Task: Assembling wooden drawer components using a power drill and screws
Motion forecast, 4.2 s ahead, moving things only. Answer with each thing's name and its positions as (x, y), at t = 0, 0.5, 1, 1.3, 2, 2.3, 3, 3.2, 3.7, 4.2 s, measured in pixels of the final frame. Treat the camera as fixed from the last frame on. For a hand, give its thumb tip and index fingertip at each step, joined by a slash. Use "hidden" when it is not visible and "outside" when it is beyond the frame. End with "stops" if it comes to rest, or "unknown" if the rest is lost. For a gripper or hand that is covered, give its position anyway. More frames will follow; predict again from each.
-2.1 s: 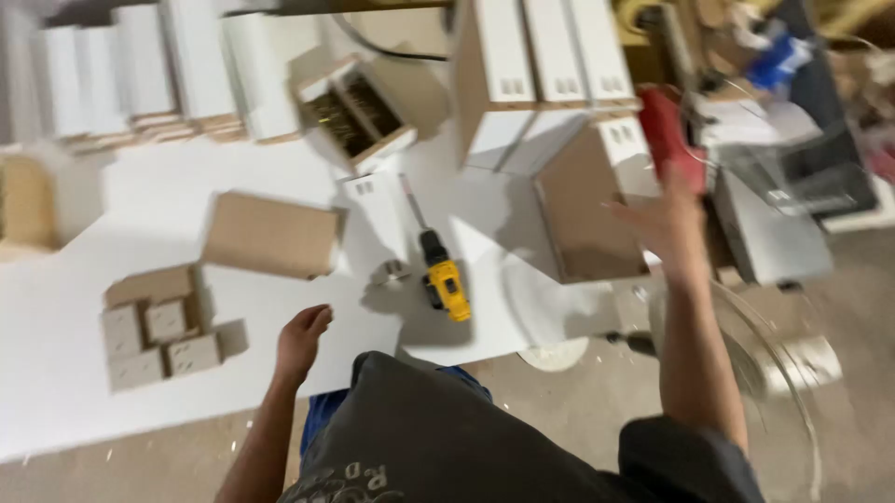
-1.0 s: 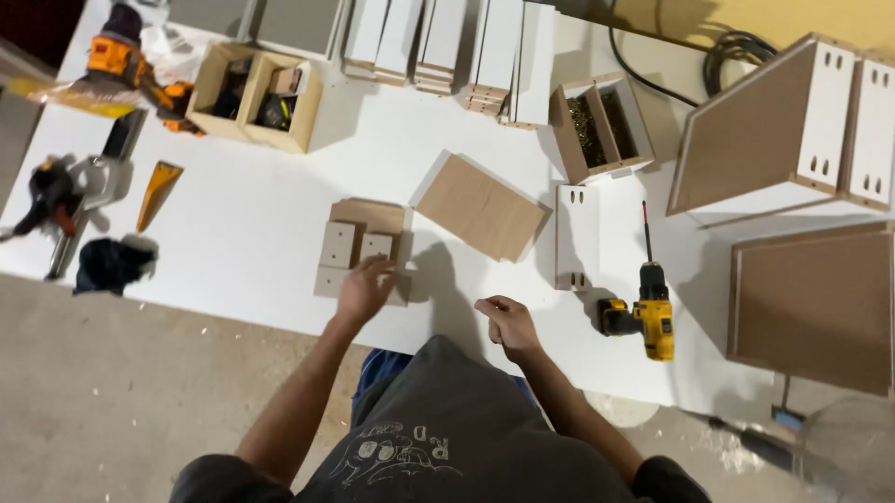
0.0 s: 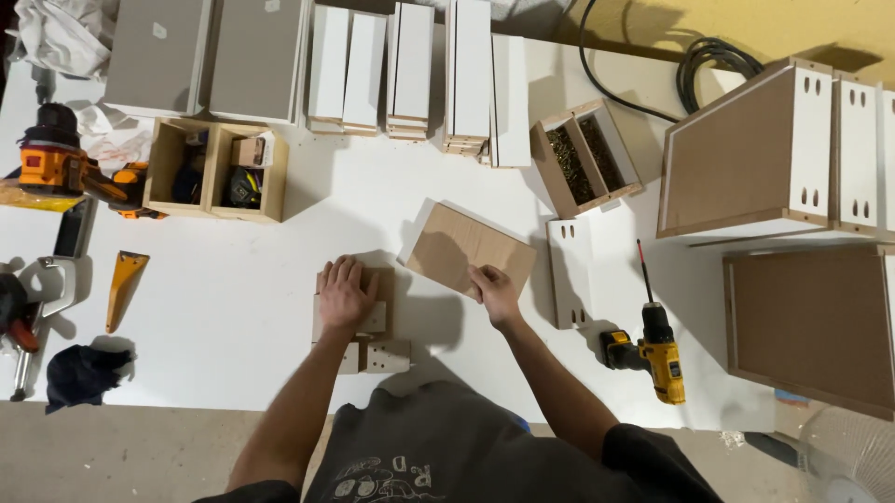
wooden corner jig with blocks: (364, 321) (364, 321) (364, 321) (364, 320) (384, 330) (423, 339) (423, 339) (423, 339) (433, 339) (437, 335)
long white drawer side panel: (470, 70) (470, 70) (486, 68) (498, 173) (490, 317) (477, 294) (432, 289) (429, 293) (437, 287) (440, 284)
left hand: (378, 275)/(360, 264) (371, 274)/(361, 263) (371, 277)/(360, 263) (367, 276)/(358, 271) (375, 351)/(345, 323) (421, 359)/(392, 328) (407, 358)/(398, 328) (409, 358)/(399, 329) (412, 352)/(409, 325) (412, 347)/(411, 322)
right hand: (471, 267)/(472, 283) (463, 140)/(483, 136) (462, 100)/(497, 94) (472, 238)/(475, 223) (491, 372)/(493, 333) (483, 352)/(488, 314) (423, 347)/(431, 304) (417, 347)/(434, 305) (429, 337)/(445, 298) (418, 327)/(443, 298)

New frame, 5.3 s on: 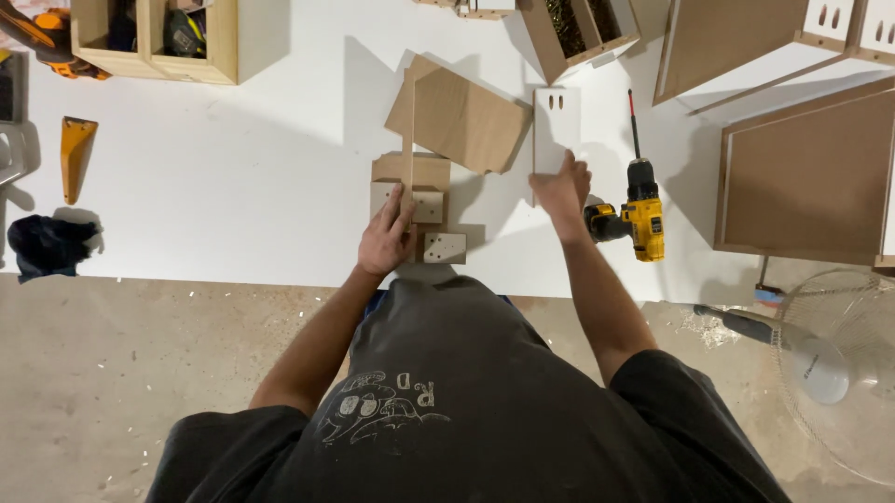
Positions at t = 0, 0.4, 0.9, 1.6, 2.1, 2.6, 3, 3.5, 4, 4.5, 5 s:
white panel with pocket holes: (557, 144) (535, 184) (528, 187) stops
white panel with pocket holes: hidden hidden outside outside outside (493, 225) (479, 227) (480, 232) (483, 229) stops
left hand: (414, 225)/(418, 201) (416, 225)/(416, 199) (377, 162)/(370, 150) (380, 162)/(374, 149) (383, 171)/(378, 162) (379, 209)/(374, 195) (404, 249)/(393, 224) (403, 258)/(393, 227) (405, 254)/(391, 225) stops
right hand: (533, 182)/(568, 153) (502, 220)/(549, 188) (466, 76)/(487, 48) outside (491, 57)/(476, 30) (507, 236)/(513, 223) (494, 234)/(496, 218) (472, 238)/(472, 218) (441, 231)/(443, 212) (444, 232)/(449, 218) (447, 232)/(452, 219)

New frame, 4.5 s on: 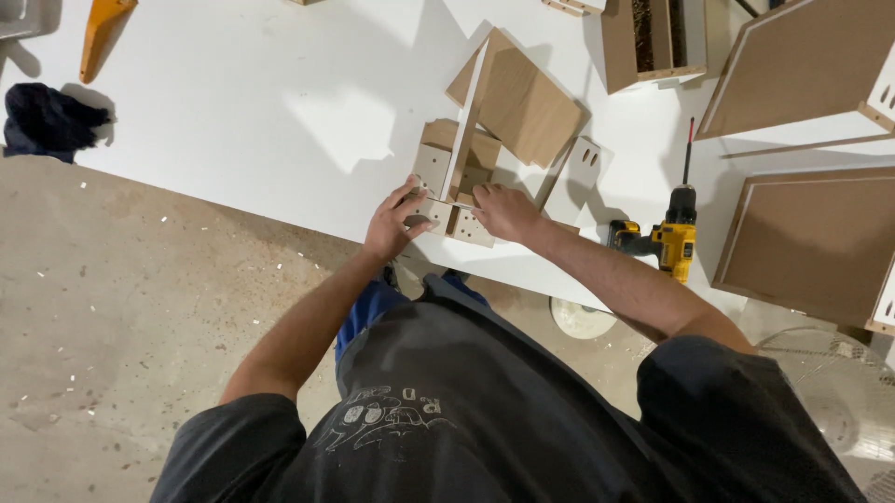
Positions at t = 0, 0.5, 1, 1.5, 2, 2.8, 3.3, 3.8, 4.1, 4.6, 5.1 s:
yellow cordless drill: (678, 239) (678, 239) (678, 239) (678, 239) (678, 239) (678, 239) (678, 239) (678, 239) (678, 239) (678, 239) (659, 233)
long white drawer side panel: (468, 119) (468, 119) (468, 119) (468, 119) (468, 119) (461, 91) (470, 98) (463, 107) (465, 103) (489, 101) (514, 98)
left hand: (431, 224)/(426, 192) (432, 226)/(427, 194) (434, 241)/(428, 176) (442, 241)/(439, 162) (444, 245)/(436, 167) (460, 107)/(449, 100) (487, 138)/(492, 96) (446, 201)/(445, 183) (446, 203)/(445, 185) (502, 170)/(504, 138) (620, 33)/(610, 35)
right hand: (473, 212)/(479, 200) (475, 213)/(482, 201) (460, 211)/(469, 198) (448, 204)/(461, 196) (445, 209)/(454, 193) (389, 215)/(406, 223) (397, 224)/(414, 227) (458, 211)/(482, 195) (463, 207)/(475, 196) (578, 248)/(575, 252) (612, 225)/(631, 237)

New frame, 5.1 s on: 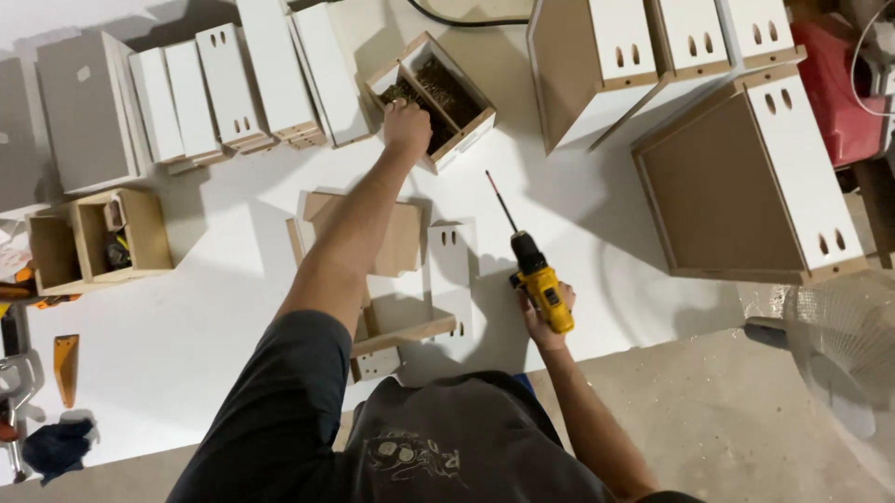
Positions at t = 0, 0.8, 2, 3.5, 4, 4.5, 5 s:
yellow cordless drill: (541, 288) (551, 299) (545, 306) (543, 297) (545, 301) (571, 341) (480, 386)
long white drawer side panel: (298, 258) (298, 258) (298, 258) (285, 295) (304, 291) (304, 291) (314, 308)
small brass screw: hidden (440, 211) (424, 244) (419, 234) (427, 228) (421, 276) (361, 368)
left hand: (426, 128)/(421, 132) (444, 209)/(444, 202) (402, 233)/(400, 231) (323, 304)/(288, 294) (347, 364)/(339, 347) (331, 363)/(327, 345) (339, 373)/(331, 349)
right hand: (513, 290)/(540, 290) (520, 299)/(530, 291) (527, 322)/(558, 293) (329, 361)/(340, 341) (523, 319)/(562, 297) (540, 341)/(538, 334) (469, 395)/(466, 394)

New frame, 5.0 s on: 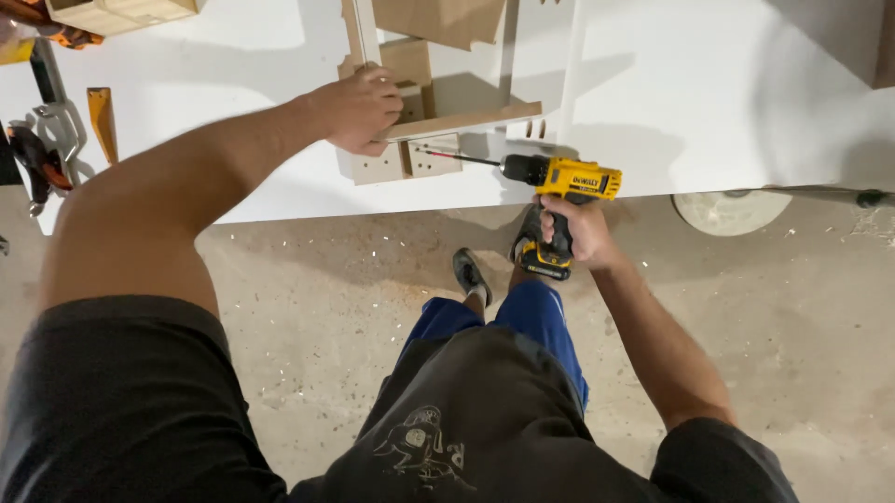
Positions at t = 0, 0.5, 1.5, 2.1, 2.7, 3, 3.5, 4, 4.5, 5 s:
yellow cordless drill: (565, 179) (550, 167) (535, 154) (538, 150) (535, 148) (534, 149) (533, 150) (527, 156) (565, 277) (665, 151)
long white drawer side panel: (364, 42) (364, 50) (360, 33) (361, 28) (360, 26) (361, 25) (360, 29) (360, 28) (361, 14) (359, 34)
left hand: (389, 152)/(380, 124) (386, 148)/(375, 119) (387, 143)/(372, 128) (385, 144)/(379, 125) (385, 143)/(382, 126) (385, 143)/(383, 124) (383, 145)/(382, 126) (385, 143)/(379, 124) (391, 144)/(392, 118) outside
right hand: (542, 201)/(537, 202) (524, 188)/(524, 190) (513, 181)/(513, 186) (513, 185)/(510, 187) (513, 178)/(511, 188) (513, 180)/(508, 188) (509, 182)/(506, 192) (502, 182)/(506, 189) (536, 257)/(530, 282) (635, 138)/(624, 169)

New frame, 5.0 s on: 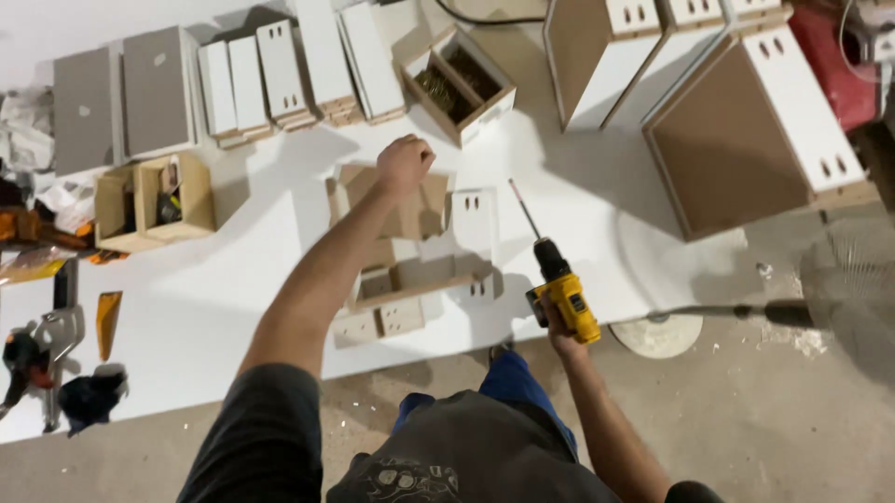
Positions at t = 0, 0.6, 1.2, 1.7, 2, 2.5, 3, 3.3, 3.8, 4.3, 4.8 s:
yellow cordless drill: (565, 296) (580, 247) (580, 243) (521, 347) (503, 406) (496, 408) (491, 402) (499, 388) (496, 339) (493, 318) (491, 314)
small brass screw: hidden hidden (432, 180) (379, 306) (355, 345) (364, 357) (358, 355) (368, 354) (368, 321) (377, 311) (373, 308)
left hand: (435, 158)/(427, 161) (449, 111)/(442, 114) (441, 176)/(431, 177) (371, 304)/(372, 301) (348, 349)/(352, 349) (363, 359)/(370, 363) (353, 341)/(354, 353) (363, 339)/(361, 345) (361, 320)/(351, 320) (361, 313)/(357, 299) (365, 311)/(356, 298)
right hand: (548, 289)/(547, 311) (566, 234)/(568, 241) (550, 255)/(558, 265) (492, 364)/(503, 377) (471, 417)/(480, 431) (464, 422)/(484, 442) (464, 415)/(478, 437) (482, 403)/(478, 401) (476, 355)/(482, 363) (475, 339)/(473, 341) (473, 334)/(472, 335)

